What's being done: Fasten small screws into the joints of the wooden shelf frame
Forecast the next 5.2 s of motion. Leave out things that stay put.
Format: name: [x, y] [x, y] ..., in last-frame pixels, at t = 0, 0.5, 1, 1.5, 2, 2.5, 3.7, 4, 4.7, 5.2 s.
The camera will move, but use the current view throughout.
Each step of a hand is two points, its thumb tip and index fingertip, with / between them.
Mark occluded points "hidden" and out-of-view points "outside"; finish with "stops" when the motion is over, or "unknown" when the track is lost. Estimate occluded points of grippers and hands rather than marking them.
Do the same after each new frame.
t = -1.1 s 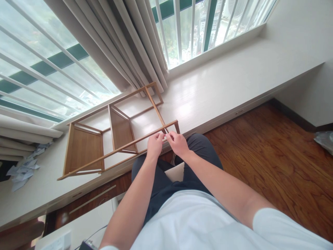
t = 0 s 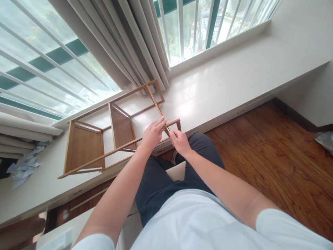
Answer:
small metal hex key: [169, 131] [169, 132] [168, 132] [170, 134] [184, 130] [186, 135] [168, 131] [167, 130] [167, 130] [166, 133]
right hand: [169, 131]/[172, 139] [169, 132]/[169, 139] [170, 132]/[169, 139] [171, 136]/[172, 143] [186, 132]/[186, 140] [186, 137]/[188, 144] [169, 131]/[173, 140] [168, 132]/[171, 141] [169, 133]/[170, 135] [167, 140]/[168, 141]

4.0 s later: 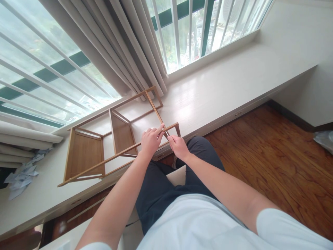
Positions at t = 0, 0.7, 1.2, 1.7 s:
small metal hex key: [167, 134] [166, 135] [166, 138] [186, 141]
right hand: [168, 136]/[171, 145] [169, 137]/[170, 140] [167, 144]/[168, 145] [187, 146]/[188, 149]

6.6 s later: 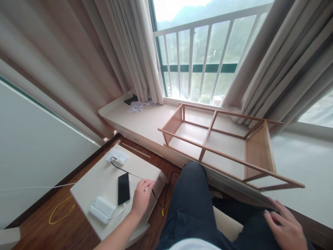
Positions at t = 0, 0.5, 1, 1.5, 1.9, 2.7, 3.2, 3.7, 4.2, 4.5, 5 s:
small silver screw: [146, 189] [219, 178] [239, 185] [248, 186] [250, 181] [245, 176] [245, 178] [245, 179] [242, 179] hidden hidden
left hand: [154, 183]/[156, 183] [220, 178]/[219, 179] [240, 185]/[237, 183] [248, 186]/[248, 185] [250, 183]/[247, 181] [256, 168]/[251, 171] stops
right hand: [263, 213]/[265, 221] [233, 197]/[241, 208] [240, 190]/[242, 193] [255, 185]/[249, 189] [252, 182]/[248, 186] [245, 180]/[243, 181] [245, 180]/[243, 182] [246, 181]/[243, 183] [242, 181]/[241, 181] stops

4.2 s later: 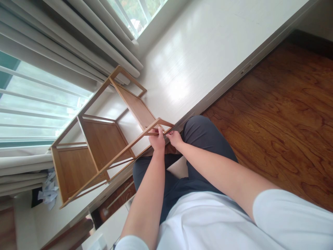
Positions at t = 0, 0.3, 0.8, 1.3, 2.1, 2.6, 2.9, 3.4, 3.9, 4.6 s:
small metal hex key: hidden hidden hidden [157, 136] hidden hidden hidden hidden [170, 137] [169, 137]
left hand: [159, 128]/[160, 131] [159, 127]/[160, 132] [158, 126]/[159, 129] [161, 132]/[159, 135] [174, 143]/[176, 147] [173, 142]/[174, 147] [175, 146]/[174, 146] [171, 137]/[173, 139] [169, 136]/[171, 137] [169, 135]/[171, 136]
right hand: [167, 135]/[167, 136] [167, 135]/[167, 136] [166, 133]/[166, 135] [166, 133]/[167, 134] [170, 135]/[167, 139] [166, 143]/[164, 142] [167, 145]/[164, 143] [171, 141]/[168, 134] [170, 139]/[172, 142] [170, 139]/[173, 142]

